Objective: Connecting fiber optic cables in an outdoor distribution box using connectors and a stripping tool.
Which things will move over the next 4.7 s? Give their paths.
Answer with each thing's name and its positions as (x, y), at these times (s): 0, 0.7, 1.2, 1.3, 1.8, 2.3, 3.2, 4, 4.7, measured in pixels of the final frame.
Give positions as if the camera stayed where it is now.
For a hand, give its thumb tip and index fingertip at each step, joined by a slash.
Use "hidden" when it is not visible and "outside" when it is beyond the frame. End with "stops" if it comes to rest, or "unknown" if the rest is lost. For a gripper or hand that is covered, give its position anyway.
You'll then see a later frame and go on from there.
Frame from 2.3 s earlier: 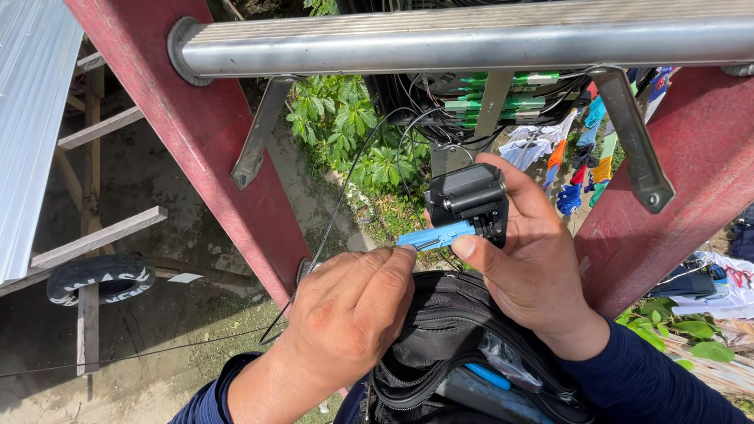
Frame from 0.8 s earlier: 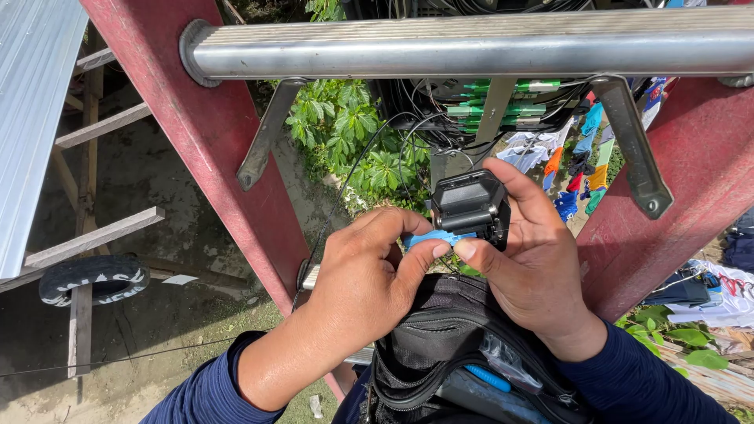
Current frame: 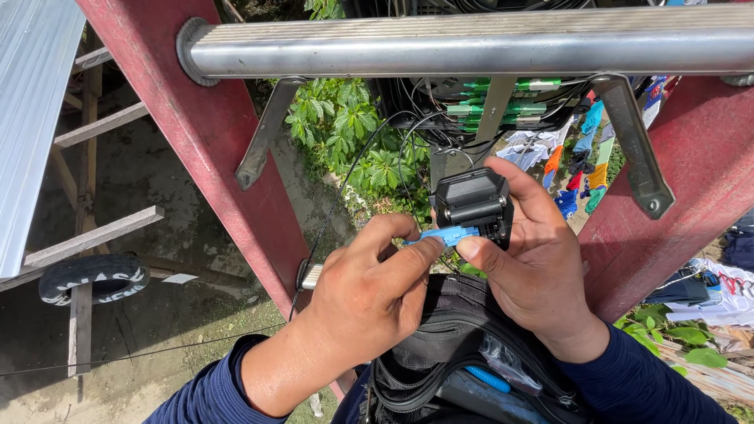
black fiber cleaver: (474, 206) (476, 206) (469, 207) (474, 207) (492, 195) (487, 158) (413, 187) (414, 211) (402, 221)
blue plastic fiber holder guide: (443, 237) (452, 233) (438, 234) (442, 235) (457, 221) (445, 189) (381, 211) (384, 232) (368, 237)
black fiber cable with blue tip: (303, 280) (304, 276) (304, 265) (306, 265) (391, 270) (366, 241) (307, 254) (316, 268) (304, 275)
left hand: (424, 266)/(439, 242) (440, 247)/(440, 235) (439, 236)/(425, 197) (440, 238)/(428, 198) (490, 340)/(472, 283) (476, 252)/(440, 194) (385, 215)/(381, 207) (385, 235)/(380, 226) (375, 236)/(368, 229)
right hand: (462, 242)/(484, 164) (467, 241)/(494, 161) (463, 241)/(491, 162) (464, 240)/(490, 164) (472, 223)/(499, 157) (468, 193)/(495, 131) (413, 248)/(431, 146) (486, 158)/(428, 174) (424, 224)/(401, 185)

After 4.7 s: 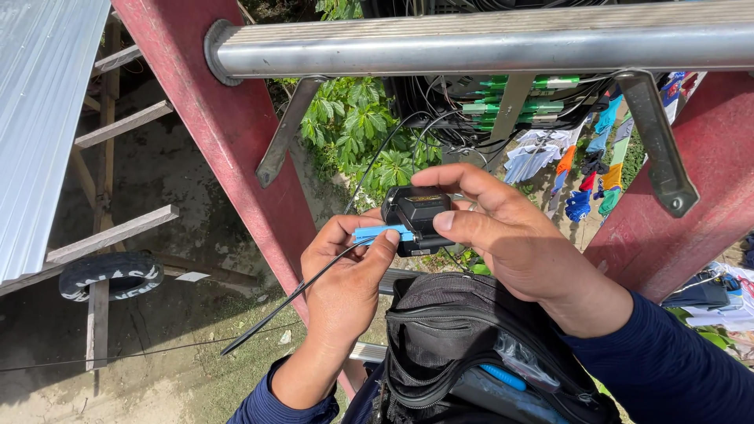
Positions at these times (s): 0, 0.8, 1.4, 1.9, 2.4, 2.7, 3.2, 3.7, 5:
blue plastic fiber holder guide: (384, 234) (390, 238) (385, 244) (385, 245) (379, 244) (385, 247) (394, 249) (389, 245) (377, 222)
black fiber cable with blue tip: (320, 272) (325, 275) (320, 284) (321, 283) (320, 277) (320, 283) (328, 291) (320, 284) (314, 250)
left hand: (390, 234)/(384, 227) (395, 239)/(390, 230) (390, 246)/(381, 236) (393, 246)/(387, 236) (392, 247)/(387, 235) (394, 247)/(387, 238) (399, 255)/(393, 242) (389, 246)/(388, 237) (380, 221)/(384, 214)
right hand: (442, 222)/(418, 183) (453, 219)/(422, 185) (446, 241)/(420, 191) (459, 211)/(425, 194) (441, 262)/(423, 199) (451, 243)/(423, 195) (421, 249)/(428, 191) (447, 256)/(432, 181) (446, 240)/(413, 201)

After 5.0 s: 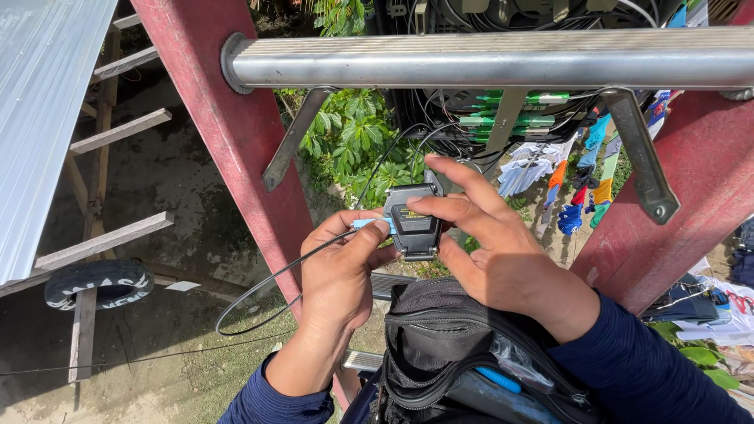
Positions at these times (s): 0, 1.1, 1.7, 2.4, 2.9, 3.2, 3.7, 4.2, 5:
black fiber cleaver: (413, 220) (413, 210) (411, 209) (410, 209) (462, 222) (525, 258) outside (579, 335) (507, 365)
blue plastic fiber holder guide: (376, 225) (386, 226) (384, 226) (384, 226) (421, 234) (384, 283) (405, 390) (401, 341) (402, 278)
black fiber cable with blue tip: (313, 252) (316, 255) (317, 256) (315, 256) (342, 249) (314, 300) (328, 365) (320, 334) (327, 299)
left hand: (379, 224)/(383, 217) (382, 225)/(382, 216) (380, 224)/(381, 216) (379, 225)/(379, 218) (411, 232)/(413, 224) (370, 280)/(381, 273) (389, 372)/(399, 367) (380, 330)/(391, 326) (388, 280)/(394, 266)
right hand: (444, 243)/(413, 204) (462, 208)/(436, 186) (442, 227)/(442, 196) (483, 194)/(484, 167) (541, 163)/(447, 182) (576, 251)/(530, 209) outside/(550, 376) (575, 345)/(551, 265) (487, 396)/(484, 316)

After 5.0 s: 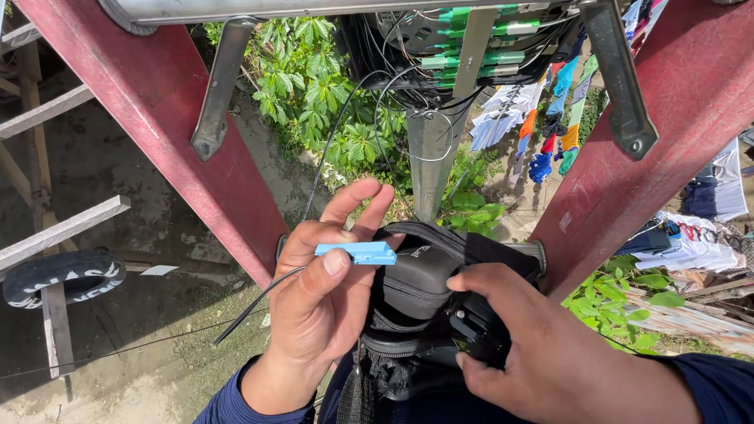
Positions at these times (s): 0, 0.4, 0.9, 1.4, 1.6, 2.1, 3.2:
black fiber cleaver: (478, 330) (489, 279) hidden hidden hidden hidden hidden
blue plastic fiber holder guide: (356, 253) (391, 251) (386, 254) (383, 259) (369, 252) (379, 263) (710, 17)
black fiber cable with blue tip: (273, 284) (304, 276) (298, 280) (298, 291) (289, 288) (297, 287) (343, 210)
left hand: (340, 257)/(346, 241) (373, 258)/(379, 243) (369, 265)/(375, 246) (363, 265)/(371, 250) (352, 260)/(360, 247) (350, 268)/(374, 250) (359, 228)/(360, 219)
right hand: (460, 363)/(454, 284) (484, 313)/(490, 252) (470, 314)/(477, 260) (494, 336)/(484, 284) (497, 334)/(476, 282) (401, 301)/(373, 231) (713, 16)/(681, 17)

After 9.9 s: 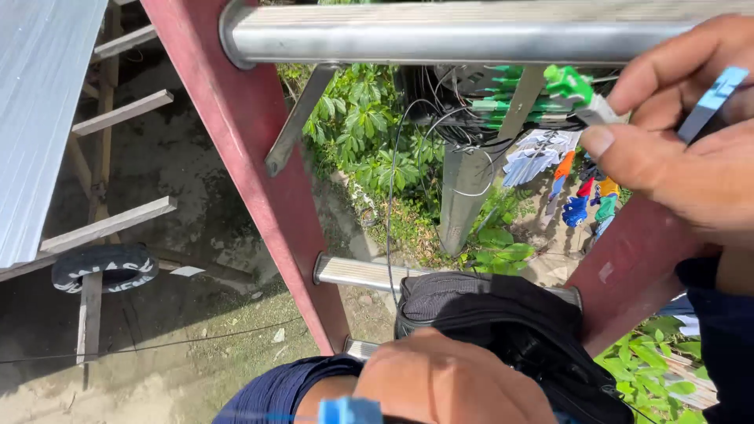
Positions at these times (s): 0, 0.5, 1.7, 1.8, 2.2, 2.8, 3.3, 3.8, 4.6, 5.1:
blue plastic fiber holder guide: (712, 104) (711, 207) (648, 214) (641, 217) (625, 211) (628, 210) (596, 247) (546, 315) (540, 330) (540, 330)
black fiber cable with blue tip: (391, 283) (491, 142) (434, 209) (433, 213) (439, 220) (435, 210) (327, 208) (287, 246) (399, 244) (452, 262)
green and white fiber connector: (582, 97) (581, 174) (515, 208) (513, 210) (513, 210) (520, 209) (445, 216) (343, 221) (488, 248) (506, 247)
left hand: (492, 405)/(499, 398) (563, 185)/(556, 172) (505, 223)/(497, 201) (508, 225)/(495, 204) (512, 226)/(499, 213) (506, 224)/(498, 205) (425, 235)/(408, 221) (345, 249)/(334, 234) (464, 267)/(459, 244) (501, 270)/(491, 234)
right hand: (603, 134)/(634, 106) (616, 200)/(649, 165) (632, 221)/(670, 196) (618, 219)/(664, 198) (598, 211)/(640, 201) (621, 208)/(616, 174) (588, 262)/(584, 242) (556, 357)/(563, 332) (563, 269)/(534, 230) (536, 243)/(514, 224)

